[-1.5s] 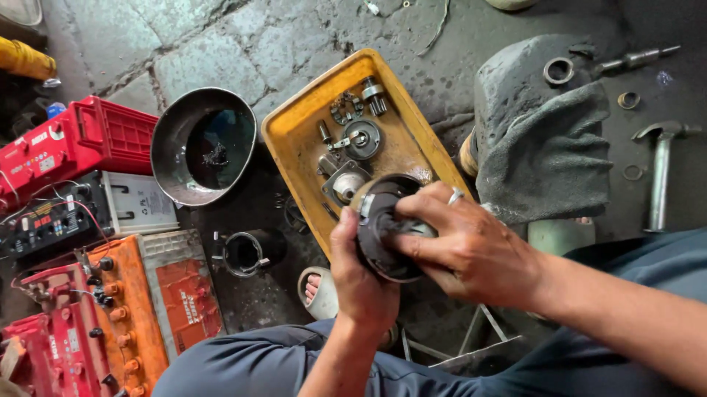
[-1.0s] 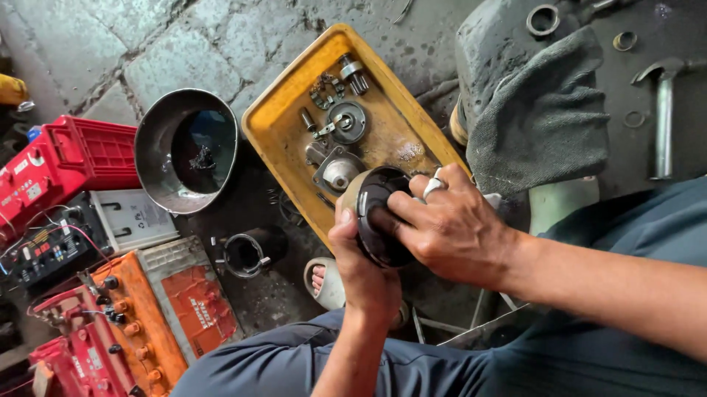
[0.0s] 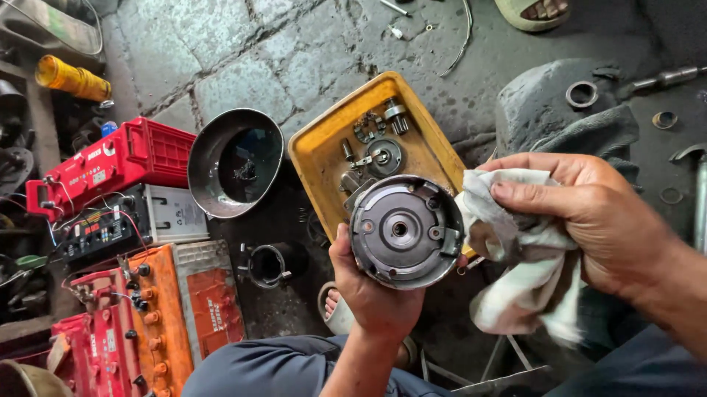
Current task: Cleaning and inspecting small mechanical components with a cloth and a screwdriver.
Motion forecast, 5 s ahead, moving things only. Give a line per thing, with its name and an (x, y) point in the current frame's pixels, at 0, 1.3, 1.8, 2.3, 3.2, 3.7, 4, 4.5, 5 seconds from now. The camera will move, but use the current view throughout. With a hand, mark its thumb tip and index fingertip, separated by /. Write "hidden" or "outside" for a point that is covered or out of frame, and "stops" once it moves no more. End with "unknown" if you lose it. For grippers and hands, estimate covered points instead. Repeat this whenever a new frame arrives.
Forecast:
round metal motor end cap: (404, 232) (429, 244) (417, 238) (424, 204) (403, 222) (425, 228) (428, 227) (430, 233) (433, 239)
white cleaning cloth: (521, 251) (593, 246) (499, 323) (485, 206) (481, 203) (463, 245) (451, 243) (462, 275) (478, 264)
left hand: (338, 228)/(386, 198) (382, 240)/(414, 196) (366, 235)/(399, 206) (398, 217)/(399, 183) (353, 229)/(379, 183) (378, 239)/(403, 180) (392, 247)/(414, 183) (374, 230)/(409, 190) (381, 240)/(417, 191)
right hand: (506, 182)/(476, 182) (457, 304)/(423, 253) (453, 315)/(431, 241) (484, 209)/(478, 191) (489, 227)/(482, 207) (451, 255)/(468, 231) (443, 249)/(473, 234) (467, 293)/(427, 247) (469, 300)/(429, 256)

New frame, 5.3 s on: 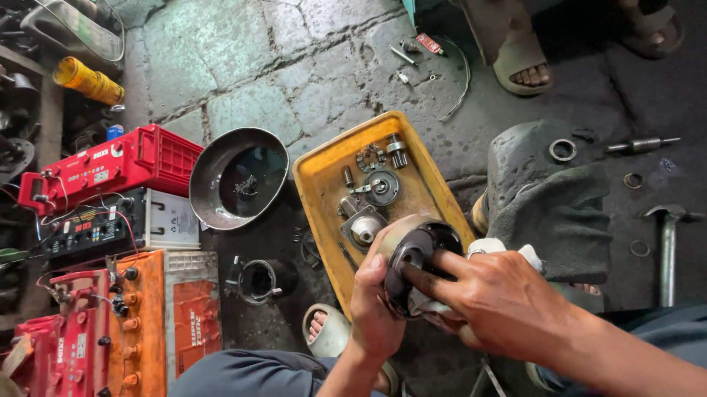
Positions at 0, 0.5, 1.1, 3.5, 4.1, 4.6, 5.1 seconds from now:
round metal motor end cap: (420, 261) (407, 261) (414, 264) hidden hidden (409, 238) (414, 260)
white cleaning cloth: (486, 254) (476, 275) (464, 290) (447, 228) (459, 222) (492, 205) (486, 216)
left hand: (375, 260)/(409, 220) (355, 247)/(399, 225) (365, 249)/(408, 228) unknown
right hand: (436, 323)/(412, 279) (439, 323)/(417, 266) (447, 271)/(441, 247) (449, 230)/(450, 222) (441, 227)/(460, 223) (469, 213)/(476, 189) (457, 229)/(466, 225)

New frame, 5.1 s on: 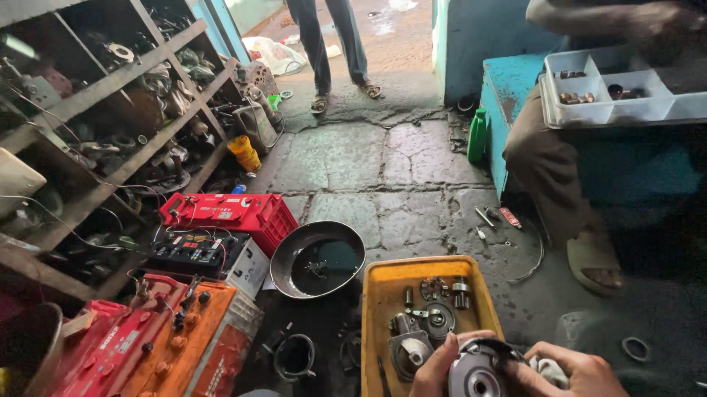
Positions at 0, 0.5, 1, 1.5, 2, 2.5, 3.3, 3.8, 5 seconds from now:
round metal motor end cap: (485, 374) (458, 349) (460, 352) (464, 360) (452, 357) (452, 355) (472, 382) (475, 377) (473, 387)
white cleaning cloth: (549, 371) (545, 392) (518, 386) outside outside outside (562, 383) hidden outside
left hand: (446, 332)/(489, 334) (423, 323)/(447, 297) (450, 343)/(459, 309) (467, 353)/(471, 327) (443, 334)/(452, 313) (436, 324)/(450, 307) (457, 344)/(466, 335) (466, 350)/(467, 341) (456, 347)/(470, 338)
right hand: (518, 371)/(527, 373) (534, 362)/(518, 340) outside/(457, 361) outside/(462, 373) outside/(484, 369) outside/(512, 360) outside/(487, 378) (481, 382)/(481, 362) outside/(489, 395)

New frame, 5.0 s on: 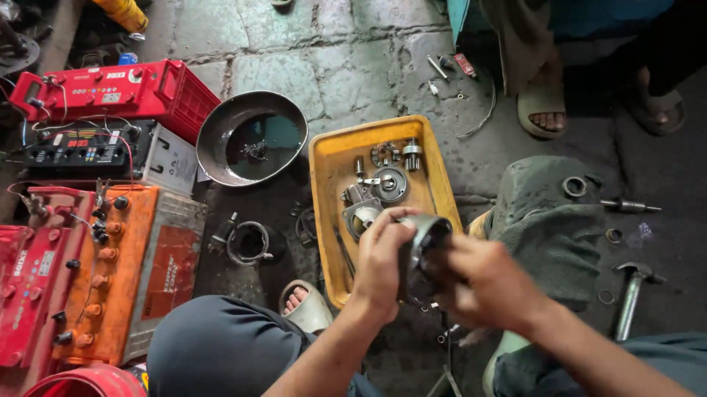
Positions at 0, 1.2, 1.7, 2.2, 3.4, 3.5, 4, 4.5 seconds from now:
round metal motor end cap: (421, 257) (424, 243) (408, 245) (427, 248) (417, 240) (415, 241) (416, 232) (419, 223)
white cleaning cloth: (473, 331) (516, 259) (495, 265) hidden (482, 239) (483, 239) (481, 232) (480, 220)
left hand: (403, 223)/(418, 211) (406, 223)/(417, 215) (392, 230)/(399, 223) (425, 255)/(422, 218) (370, 201)/(405, 187) (364, 200)/(406, 188) (368, 196)/(412, 185) (372, 195)/(412, 187)
right hand: (449, 277)/(436, 260) (436, 249)/(438, 229) (421, 261)/(406, 245) (438, 265)/(429, 257) (480, 210)/(469, 201) stops

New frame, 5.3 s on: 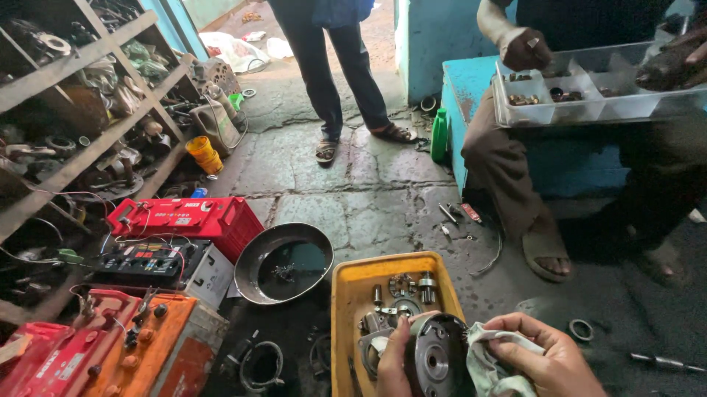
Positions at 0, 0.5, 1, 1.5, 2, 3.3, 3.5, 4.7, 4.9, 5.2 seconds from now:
round metal motor end cap: (439, 356) (434, 349) (434, 345) (414, 332) (409, 319) (489, 344) (534, 396) (574, 388) (511, 341) (429, 344)
white cleaning cloth: (497, 362) (491, 374) (494, 336) (516, 327) (504, 322) (559, 379) stops
green and yellow screwdriver: hidden hidden hidden hidden hidden outside outside hidden hidden (572, 328)
left hand: (400, 318)/(435, 313) (390, 311)/(429, 304) (381, 308)/(429, 299) (366, 303)/(396, 293) (359, 298)/(395, 299) (459, 301)/(484, 298) (522, 340)/(553, 373) (555, 340)/(575, 360) (487, 294)/(525, 307) (393, 306)/(433, 307)
right hand: (495, 340)/(487, 333) (498, 332)/(489, 324) (541, 308)/(547, 290) (569, 289)/(568, 311) (513, 368)/(512, 351) outside outside unknown

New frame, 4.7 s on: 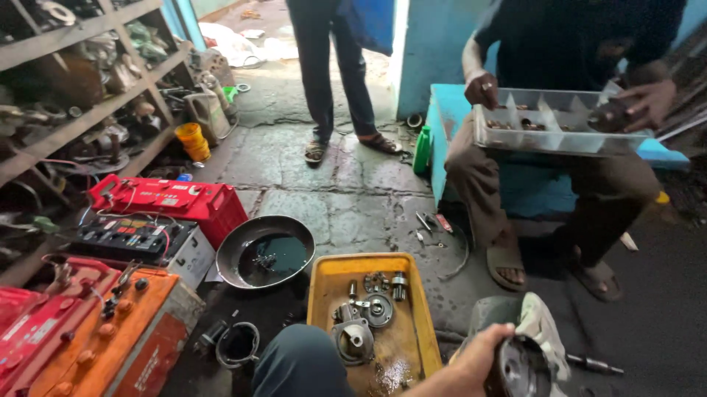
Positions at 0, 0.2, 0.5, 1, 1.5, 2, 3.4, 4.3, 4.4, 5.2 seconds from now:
round metal motor end cap: (521, 369) (468, 322) (398, 321) (357, 327) (368, 332) (361, 332) (370, 344) (371, 345) stops
green and yellow screwdriver: hidden hidden (520, 315) (428, 370) (419, 389) outside (401, 396) (404, 394) stops
left hand: (507, 328)/(523, 347) (450, 282)/(480, 294) (368, 288)/(403, 291) (323, 305)/(354, 284) (352, 323)/(361, 295) (337, 334)/(347, 296) (327, 334)/(358, 298) (333, 330)/(363, 298) (334, 331)/(365, 298) (328, 328)/(366, 301)

